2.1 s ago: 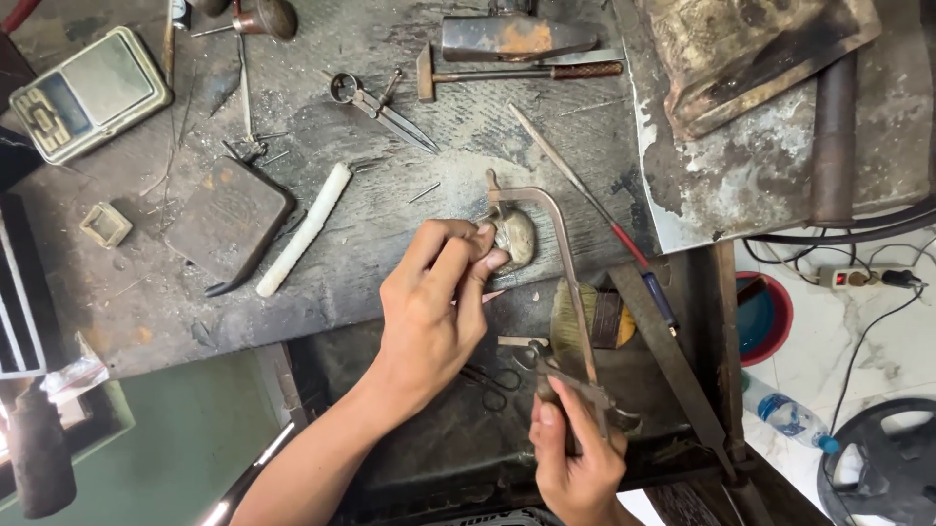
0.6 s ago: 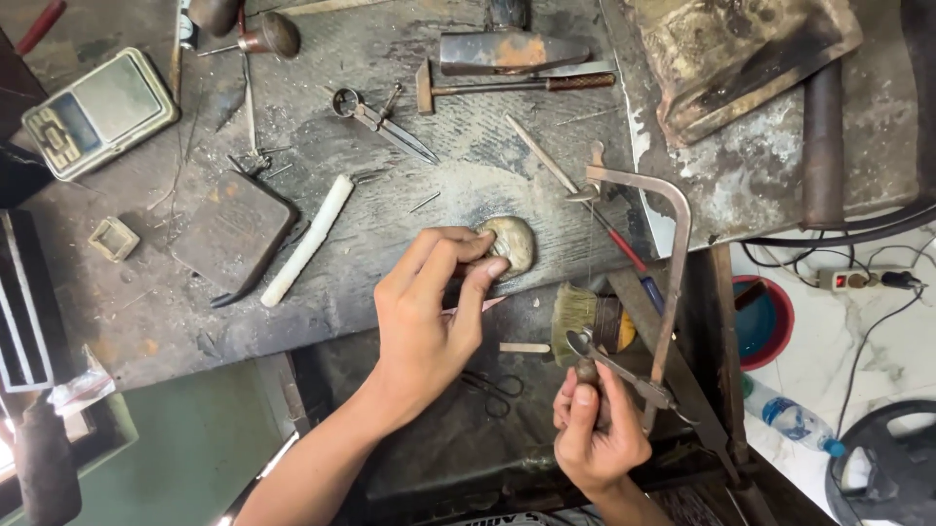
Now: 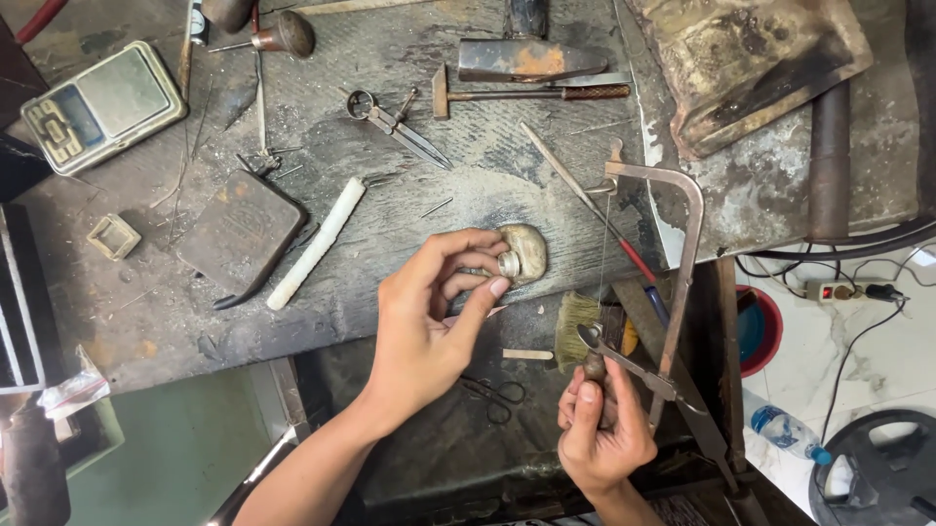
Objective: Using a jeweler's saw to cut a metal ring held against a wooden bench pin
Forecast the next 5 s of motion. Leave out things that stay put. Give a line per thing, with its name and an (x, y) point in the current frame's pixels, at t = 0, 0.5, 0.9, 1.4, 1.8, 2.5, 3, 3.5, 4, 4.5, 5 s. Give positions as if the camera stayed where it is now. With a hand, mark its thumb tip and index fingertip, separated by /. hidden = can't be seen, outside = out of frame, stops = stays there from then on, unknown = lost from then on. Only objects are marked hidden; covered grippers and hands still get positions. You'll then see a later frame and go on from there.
jeweler's saw: (682, 292) (685, 294) (676, 303) (598, 319) (538, 329) (644, 301) (570, 254) (569, 247) (566, 248) (584, 290) (580, 264)
small silver ring: (509, 264) (469, 258) (454, 262) (454, 262) (468, 266) (497, 273) (522, 263) (522, 261) hidden hidden hidden
white wax stick: (317, 244) (317, 244) (335, 225) (449, 301) (448, 373) (355, 266) stops
left hand: (504, 282)/(494, 242) (465, 273)/(465, 251) (355, 232)/(334, 190) (454, 323)/(456, 286) (465, 353)/(477, 311) (505, 287)/(504, 260) (510, 273)/(517, 261) stops
right hand: (591, 386)/(608, 359) (590, 387)/(610, 361) (585, 396)/(608, 365) (556, 426)/(563, 405) (539, 420)/(548, 399) (569, 423)/(613, 373) (565, 371)/(564, 342) (559, 364)/(559, 332) (557, 364)/(553, 334) (580, 411)/(575, 386) (574, 393)/(570, 360)

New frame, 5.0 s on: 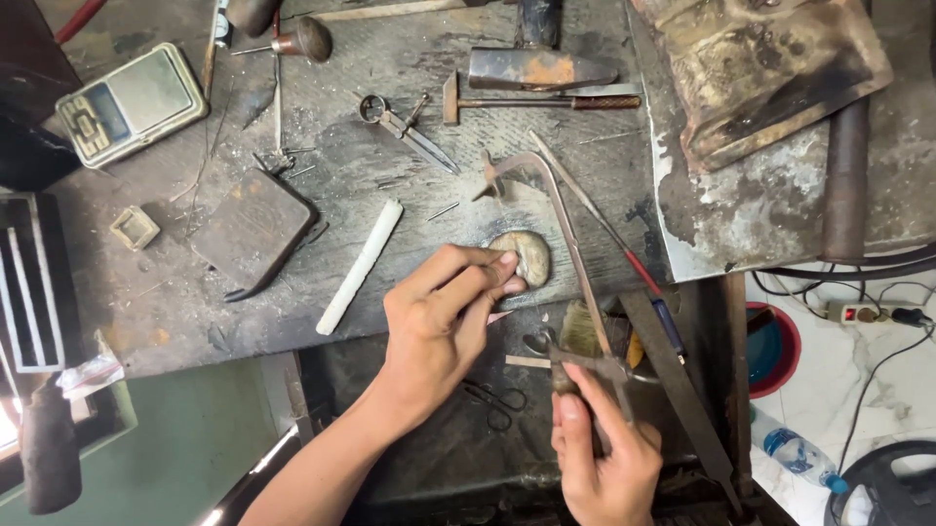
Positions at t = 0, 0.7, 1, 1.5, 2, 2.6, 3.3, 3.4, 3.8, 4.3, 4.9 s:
jeweler's saw: (581, 273) (576, 288) (580, 288) (585, 310) (582, 290) (589, 322) (587, 319) (586, 304) (585, 292) (582, 314) (588, 322)
right hand: (568, 403)/(567, 370) (570, 412)/(568, 376) (572, 413)/(567, 378) (580, 432)/(575, 406) (566, 417)/(564, 381) (569, 440)/(568, 410) (567, 439)/(569, 409) (567, 430)/(568, 397) (560, 414)/(562, 380) (562, 433)/(561, 399) (564, 439)/(563, 408)

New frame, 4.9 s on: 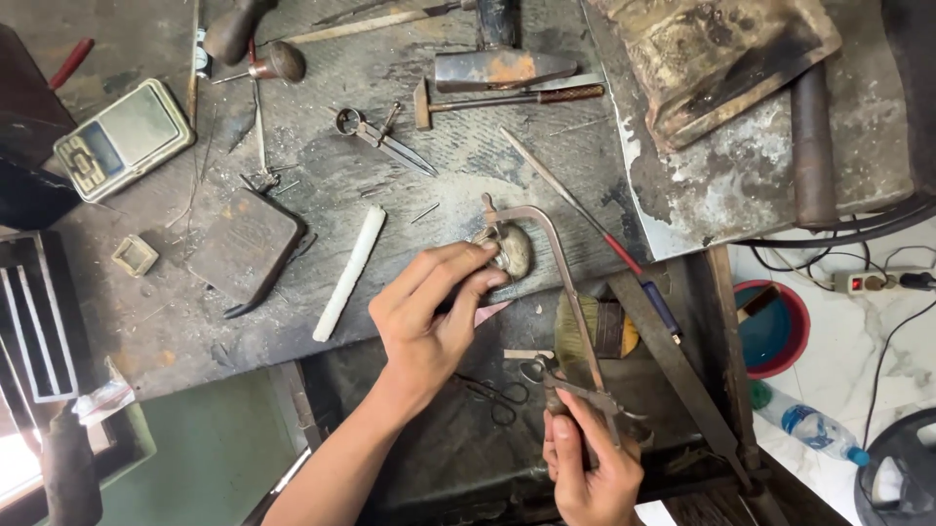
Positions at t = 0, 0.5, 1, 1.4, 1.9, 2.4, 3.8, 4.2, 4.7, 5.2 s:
jeweler's saw: (576, 310) (572, 295) (580, 315) (580, 311) (570, 289) (566, 268) (573, 285) (570, 285) (567, 257) (578, 302)
right hand: (561, 426)/(558, 395) (558, 418)/(557, 383) (569, 429)/(569, 401) (569, 426)/(568, 393) (563, 409)/(557, 376) (551, 390)/(553, 355) (561, 403)/(558, 370) (554, 403)/(556, 370) (546, 385)/(547, 349) (558, 417)/(558, 386)

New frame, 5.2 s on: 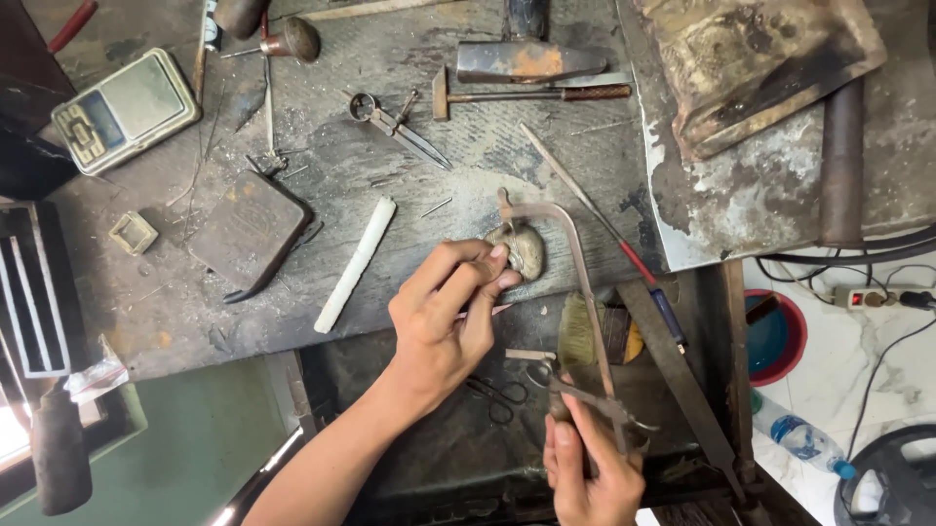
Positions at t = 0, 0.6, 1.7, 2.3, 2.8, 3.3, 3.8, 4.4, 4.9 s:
jeweler's saw: (591, 310) (592, 312) (582, 314) (578, 289) (579, 288) (578, 288) (586, 314) (584, 311) (584, 303)
right hand: (563, 426)/(564, 394) (563, 426)/(567, 395) (565, 430)/(565, 399) (556, 402)/(558, 370) (551, 398)/(554, 362) (552, 410)/(553, 373) (565, 429)/(564, 401) (554, 425)/(556, 393) (559, 413)/(561, 384)

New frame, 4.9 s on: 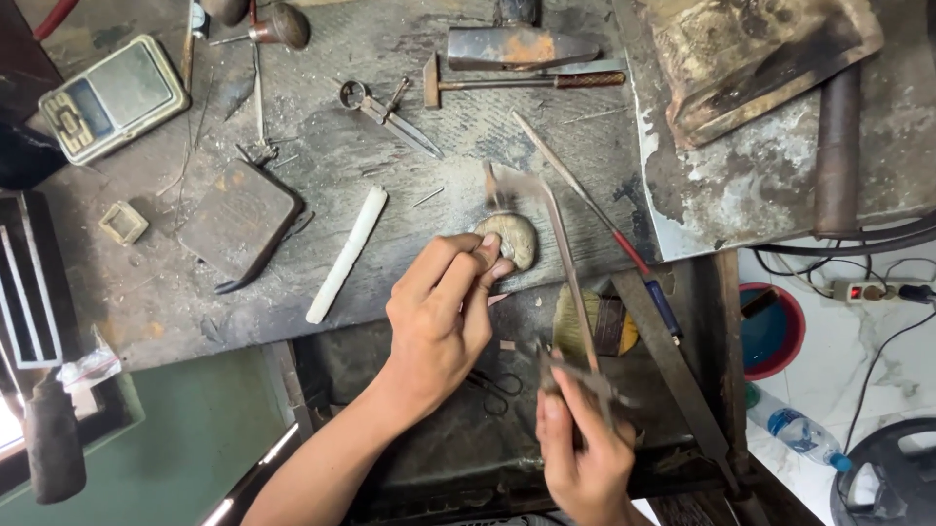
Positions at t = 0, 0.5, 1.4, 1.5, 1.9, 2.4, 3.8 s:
jeweler's saw: (576, 292) (689, 302) (670, 271) (673, 274) (696, 276) (513, 335) (627, 260)
small silver ring: hidden (502, 250) (430, 252) (423, 254) (425, 256) (425, 256) (497, 243)
white wax stick: (347, 254) (347, 254) (347, 254) (347, 254) (351, 250) (478, 348) (306, 239)
left hand: (490, 257)/(492, 265) (492, 259)/(490, 262) (412, 268)/(405, 222) (405, 267)/(413, 231) (361, 274)/(325, 245) (448, 375)/(463, 369) (502, 256)/(494, 251)
right hand: (550, 402)/(553, 373) (599, 403)/(611, 373) (597, 373)/(609, 348) (598, 373)/(610, 347) (599, 377)/(621, 352) (515, 424)/(525, 391) (572, 389)/(586, 353)

